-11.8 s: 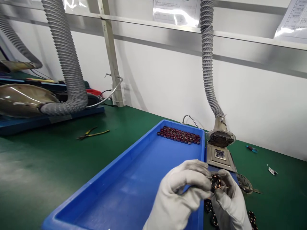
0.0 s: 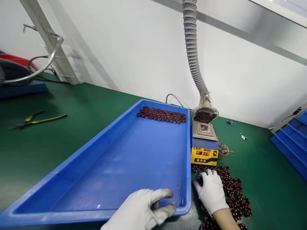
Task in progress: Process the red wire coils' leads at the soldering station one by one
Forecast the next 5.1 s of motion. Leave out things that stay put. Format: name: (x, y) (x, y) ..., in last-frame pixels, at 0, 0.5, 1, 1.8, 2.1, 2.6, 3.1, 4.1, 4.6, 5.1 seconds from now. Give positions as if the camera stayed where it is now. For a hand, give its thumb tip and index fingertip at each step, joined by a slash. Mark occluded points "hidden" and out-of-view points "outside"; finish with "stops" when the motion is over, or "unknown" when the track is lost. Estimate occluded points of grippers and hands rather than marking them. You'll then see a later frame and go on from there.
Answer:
red wire ring coil: (200, 180) (213, 152) (201, 150) (201, 150) (198, 153) (196, 150) (193, 154) (200, 147) (199, 153) (192, 157)
left hand: (171, 206)/(172, 200) (201, 166)/(208, 148) (191, 155)/(202, 146) (197, 154)/(208, 144) (193, 151)/(197, 150) (186, 146)/(188, 141) (179, 145)/(183, 145) (175, 145)/(181, 140) (183, 141)/(182, 132) (192, 154)/(200, 143)
right hand: (198, 181)/(198, 180) (218, 151)/(206, 141) (208, 152)/(201, 143) (205, 148)/(199, 142) (203, 152)/(195, 143) (201, 150)/(197, 144) (201, 154)/(194, 147) (194, 154)/(204, 154) (195, 157)/(197, 168) unknown

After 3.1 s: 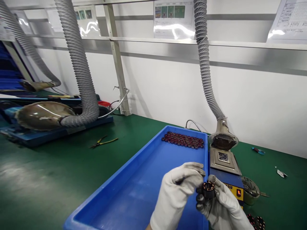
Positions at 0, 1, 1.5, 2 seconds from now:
red wire ring coil: (209, 190) (216, 182) (216, 189) (207, 194)
left hand: (195, 177)/(198, 179) (191, 177)/(196, 173) (198, 174)/(198, 164) (207, 190)/(214, 177)
right hand: (217, 190)/(210, 181) (211, 190)/(221, 191) (212, 193)/(214, 208) unknown

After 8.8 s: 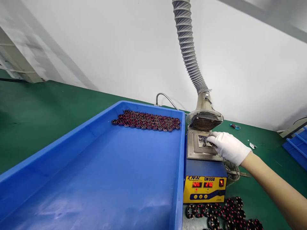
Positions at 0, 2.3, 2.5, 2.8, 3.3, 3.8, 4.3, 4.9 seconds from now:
red wire ring coil: (209, 141) (170, 137) (169, 139) (172, 134) hidden hidden hidden hidden
right hand: (218, 143)/(209, 142) (164, 140)/(169, 136) (163, 141)/(168, 138) (161, 137)/(167, 133) (146, 146)/(146, 138) (196, 226)/(191, 217) unknown

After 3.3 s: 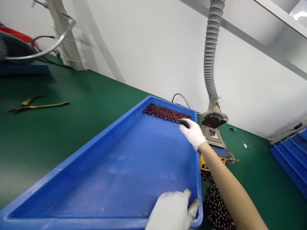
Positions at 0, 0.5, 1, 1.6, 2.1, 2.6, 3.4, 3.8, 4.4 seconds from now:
red wire ring coil: hidden (204, 179) (250, 166) (233, 164) (234, 162) (236, 170) (226, 167) (224, 167) (226, 158)
right hand: (182, 128)/(180, 124) (204, 184)/(201, 179) (257, 164)/(241, 151) (248, 155)/(240, 153) (228, 165)/(221, 153) unknown

